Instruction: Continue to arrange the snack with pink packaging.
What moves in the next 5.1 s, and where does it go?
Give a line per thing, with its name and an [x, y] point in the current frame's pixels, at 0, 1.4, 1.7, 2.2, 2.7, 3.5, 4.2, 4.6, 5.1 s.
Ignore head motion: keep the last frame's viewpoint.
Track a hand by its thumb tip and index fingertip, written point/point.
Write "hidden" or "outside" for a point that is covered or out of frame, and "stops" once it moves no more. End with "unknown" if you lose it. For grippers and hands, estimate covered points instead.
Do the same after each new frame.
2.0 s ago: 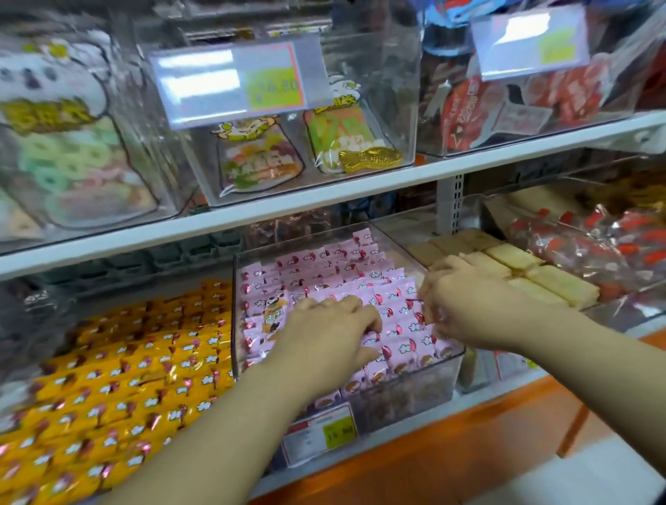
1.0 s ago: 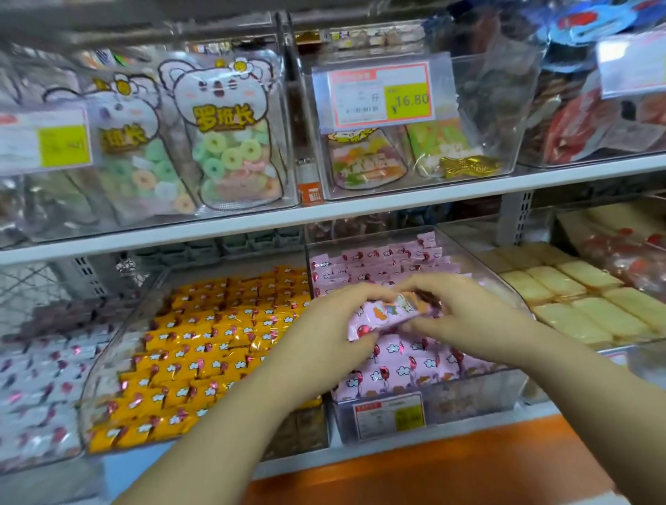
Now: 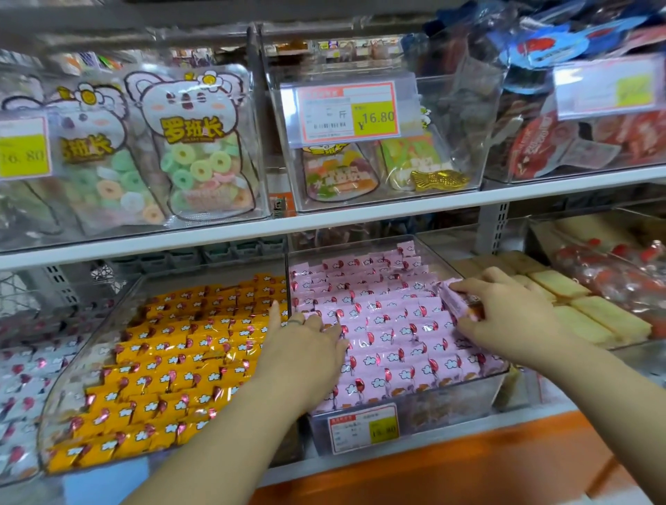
pink wrapped snack bar: [457, 301] [490, 285] [493, 290] [481, 287] [476, 283] [475, 282] [398, 296] [384, 300] [386, 301]
left hand: [344, 332]/[341, 310] [428, 365]/[432, 323] [423, 356]/[429, 324] [340, 320]/[338, 318] [348, 314]/[342, 303] [322, 309]/[341, 299] [325, 301]/[337, 289] [327, 313]/[329, 277] [321, 320]/[333, 290]
right hand: [455, 312]/[443, 272] [492, 300]/[485, 265] [487, 312]/[477, 275] [476, 307]/[464, 280] [472, 304]/[456, 276] [467, 300]/[454, 274] [406, 319]/[380, 291] [401, 322]/[369, 299] [406, 324]/[370, 299]

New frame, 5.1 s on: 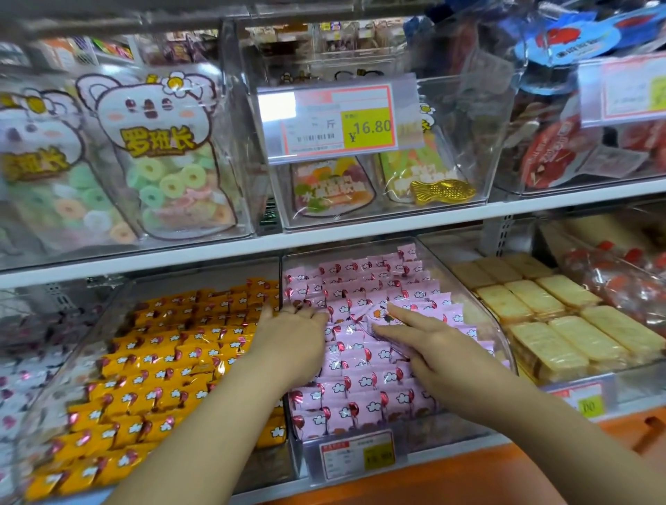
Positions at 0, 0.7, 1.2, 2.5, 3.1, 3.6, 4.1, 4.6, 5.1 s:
pink wrapped snack bar: [383, 317] [340, 283] [302, 273] hidden hidden hidden hidden hidden hidden
left hand: [316, 332]/[328, 299] [274, 310]/[300, 298] [267, 310]/[290, 290] [310, 303]/[310, 279] [298, 317]/[297, 323] [329, 332]/[333, 298] [393, 381]/[389, 333] [391, 387]/[390, 334] [411, 417]/[399, 353]
right hand: [404, 341]/[366, 313] [343, 275]/[343, 259] [304, 265]/[327, 239] [333, 293]/[328, 294] [339, 304]/[321, 297] [382, 325]/[371, 299] [423, 386]/[416, 377] [417, 385]/[415, 385] [430, 438]/[410, 364]

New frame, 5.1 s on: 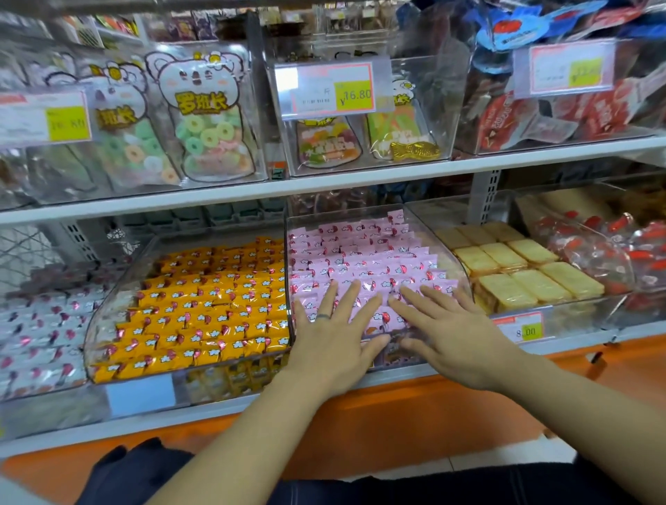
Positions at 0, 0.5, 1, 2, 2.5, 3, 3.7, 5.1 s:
left hand: [387, 331]/[381, 286] [372, 282]/[369, 257] [409, 234]/[401, 225] [396, 222]/[390, 209] [402, 227]/[391, 219] [399, 225]/[395, 219] [400, 228]/[395, 234] [357, 242]/[330, 229]
right hand: [398, 337]/[389, 296] [392, 273]/[397, 249] [445, 248]/[432, 239] [444, 245]/[429, 230] [443, 247]/[427, 227] [442, 247]/[430, 226] [443, 248]/[431, 227] [377, 284]/[371, 263]

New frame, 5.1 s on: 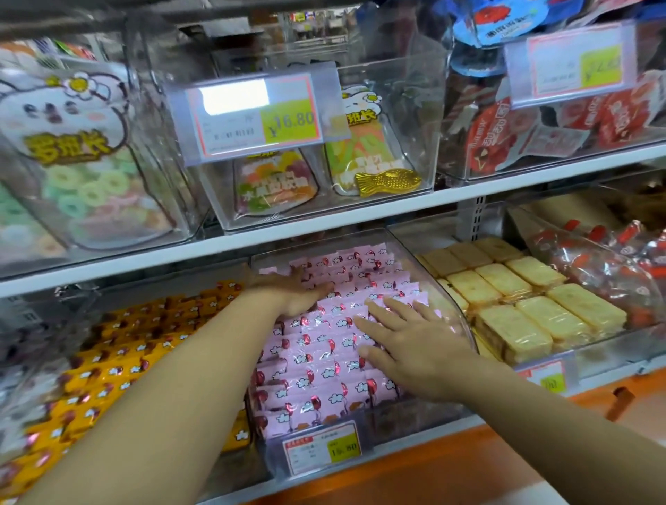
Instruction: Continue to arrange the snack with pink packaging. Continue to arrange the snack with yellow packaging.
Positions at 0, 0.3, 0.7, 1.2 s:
left hand: [334, 282]/[304, 265] [307, 306]/[302, 287] [205, 413]/[208, 360] [215, 388]/[213, 348]
right hand: [357, 345]/[351, 310] [355, 344]/[346, 306] [217, 407]/[211, 362] [220, 406]/[212, 362]

